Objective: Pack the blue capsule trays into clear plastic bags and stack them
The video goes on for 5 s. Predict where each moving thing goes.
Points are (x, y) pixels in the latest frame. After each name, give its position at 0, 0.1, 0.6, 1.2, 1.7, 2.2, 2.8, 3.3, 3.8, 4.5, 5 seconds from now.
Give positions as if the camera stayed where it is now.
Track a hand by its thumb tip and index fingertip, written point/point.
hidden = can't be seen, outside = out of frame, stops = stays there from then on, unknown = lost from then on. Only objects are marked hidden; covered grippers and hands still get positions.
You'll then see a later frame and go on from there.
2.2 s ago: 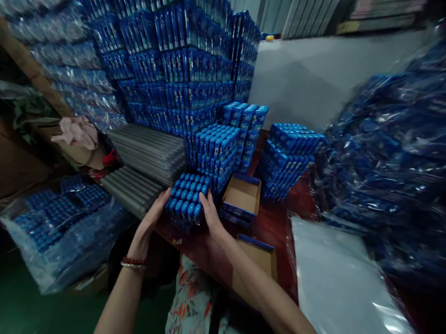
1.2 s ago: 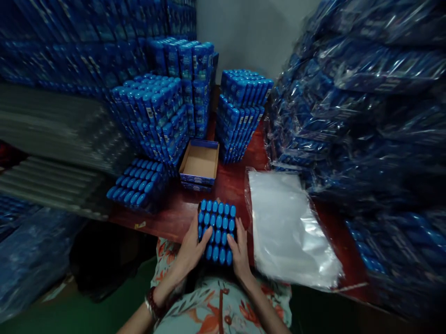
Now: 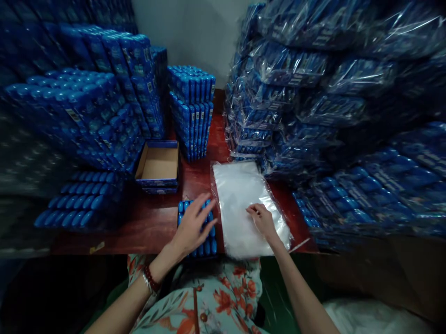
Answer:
block of blue capsules: (197, 227) (197, 227) (197, 227) (197, 227) (197, 227) (197, 227) (197, 227) (197, 227) (197, 227) (197, 227) (193, 243)
clear plastic bag: (245, 206) (248, 205) (259, 213) (264, 221) (218, 199) (205, 178) (187, 192) (186, 194) (191, 196) (192, 228) (193, 238)
left hand: (213, 220)/(217, 202) (230, 231)/(238, 217) (250, 232)/(258, 197) (241, 187)/(245, 187) (216, 183)/(214, 185) (163, 176)/(161, 181) (175, 212)/(177, 212) (174, 216)/(172, 220) (174, 216)/(175, 218) (161, 270)/(173, 267) (165, 294)/(169, 307)
right hand: (248, 207)/(248, 213) (246, 214)/(247, 211) (251, 197)/(247, 204) (254, 183)/(247, 179) (223, 183)/(224, 174) (241, 175)/(239, 174) (210, 209)/(207, 213) (211, 208)/(208, 208) (215, 213)/(215, 200) (222, 258)/(214, 260) (228, 281)/(226, 287)

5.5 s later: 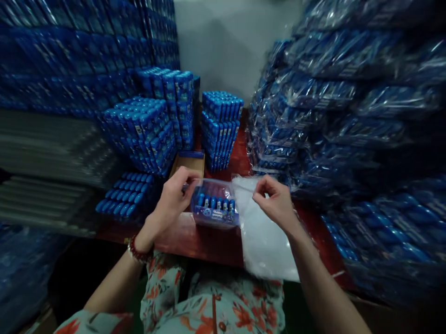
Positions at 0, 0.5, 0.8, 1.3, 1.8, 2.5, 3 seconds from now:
block of blue capsules: (215, 204) (214, 196) (209, 191) (202, 192) (201, 189) (198, 195) (207, 198)
blue cardboard tray: (215, 216) (209, 214) (205, 211) (201, 213) (194, 207) (209, 211) (213, 215)
clear plastic bag: (217, 199) (215, 194) (209, 195) (206, 198) (201, 193) (211, 202) (213, 208)
left hand: (195, 182)/(199, 180) (196, 169)/(200, 171) (195, 164)/(199, 162) (188, 165)/(192, 166) (171, 166)/(175, 170) (202, 226)/(215, 224) (193, 230)/(202, 233)
right hand: (257, 194)/(259, 196) (253, 177)/(253, 173) (226, 167)/(222, 158) (194, 151)/(194, 155) (253, 200)/(238, 185) (242, 192)/(236, 188) (237, 194)/(235, 201)

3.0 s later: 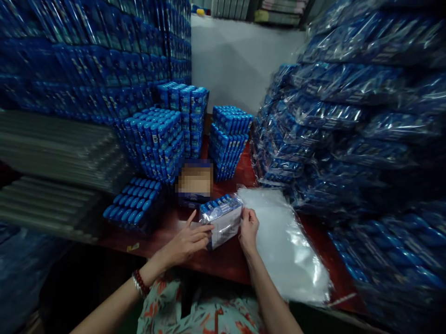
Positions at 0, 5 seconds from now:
block of blue capsules: (220, 210) (248, 214)
clear plastic bag: (222, 220) (248, 213)
left hand: (203, 242)/(212, 246) (229, 205)/(227, 197)
right hand: (247, 206)/(243, 213) (260, 216)/(263, 205)

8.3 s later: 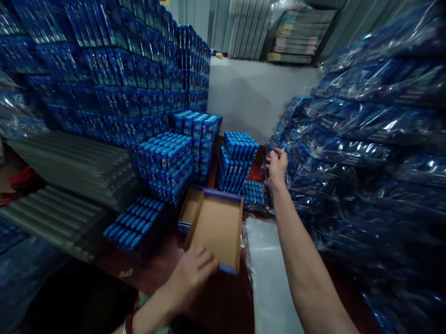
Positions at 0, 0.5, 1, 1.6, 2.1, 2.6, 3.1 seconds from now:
blue cardboard tray: (216, 230) (222, 271) (222, 271) (222, 271) (222, 271) (209, 319) (215, 324)
block of blue capsules: (241, 146) (241, 146) (243, 140) (223, 268) (223, 262) (213, 277) (220, 279)
left hand: (212, 269)/(218, 265) (227, 205)/(228, 194) unknown

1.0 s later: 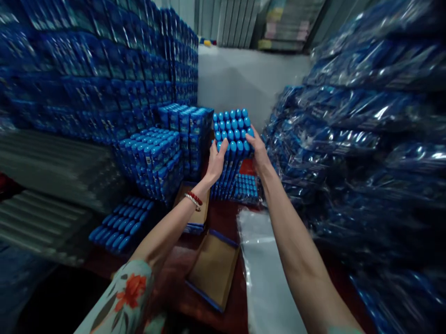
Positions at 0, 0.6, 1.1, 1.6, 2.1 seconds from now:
blue cardboard tray: (213, 269) (213, 269) (213, 269) (201, 315) (208, 318)
block of blue capsules: (233, 132) (216, 263) (216, 256) (207, 272) (213, 274)
right hand: (247, 135)/(246, 124) (220, 286)/(235, 268) (226, 273)/(236, 259) (262, 313)/(264, 294) (282, 304)/(283, 297)

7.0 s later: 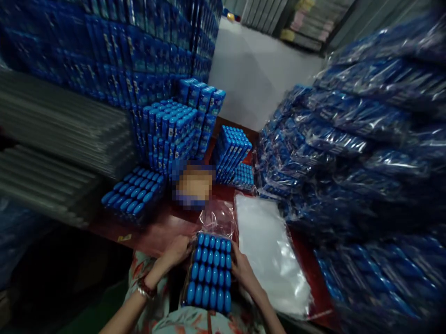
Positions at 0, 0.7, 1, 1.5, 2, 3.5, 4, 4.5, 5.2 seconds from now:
blue cardboard tray: hidden hidden hidden (226, 274) (230, 236) (226, 230) (223, 232) (221, 228) (227, 228)
block of blue capsules: (210, 272) (210, 272) (210, 272) (221, 247) (224, 215) (224, 209) (216, 209) (220, 208) (218, 213)
clear plastic bag: (216, 224) (221, 222) (213, 255) (226, 250) (233, 213) (227, 210) (223, 218) (223, 208) (226, 219)
left hand: (192, 243)/(191, 248) (194, 245)/(200, 248) (174, 303)/(184, 305) (192, 265)/(205, 272) (219, 185)/(218, 183) (207, 179)/(213, 183) (206, 183)/(211, 188) (197, 176)/(201, 182) (211, 242)/(223, 246)
right hand: (228, 255)/(225, 238) (238, 252)/(234, 255) (238, 320)/(226, 317) (260, 274)/(256, 278) (268, 193)/(270, 196) (269, 172)/(264, 166) (229, 171)/(223, 171) (254, 241)/(234, 221) unknown

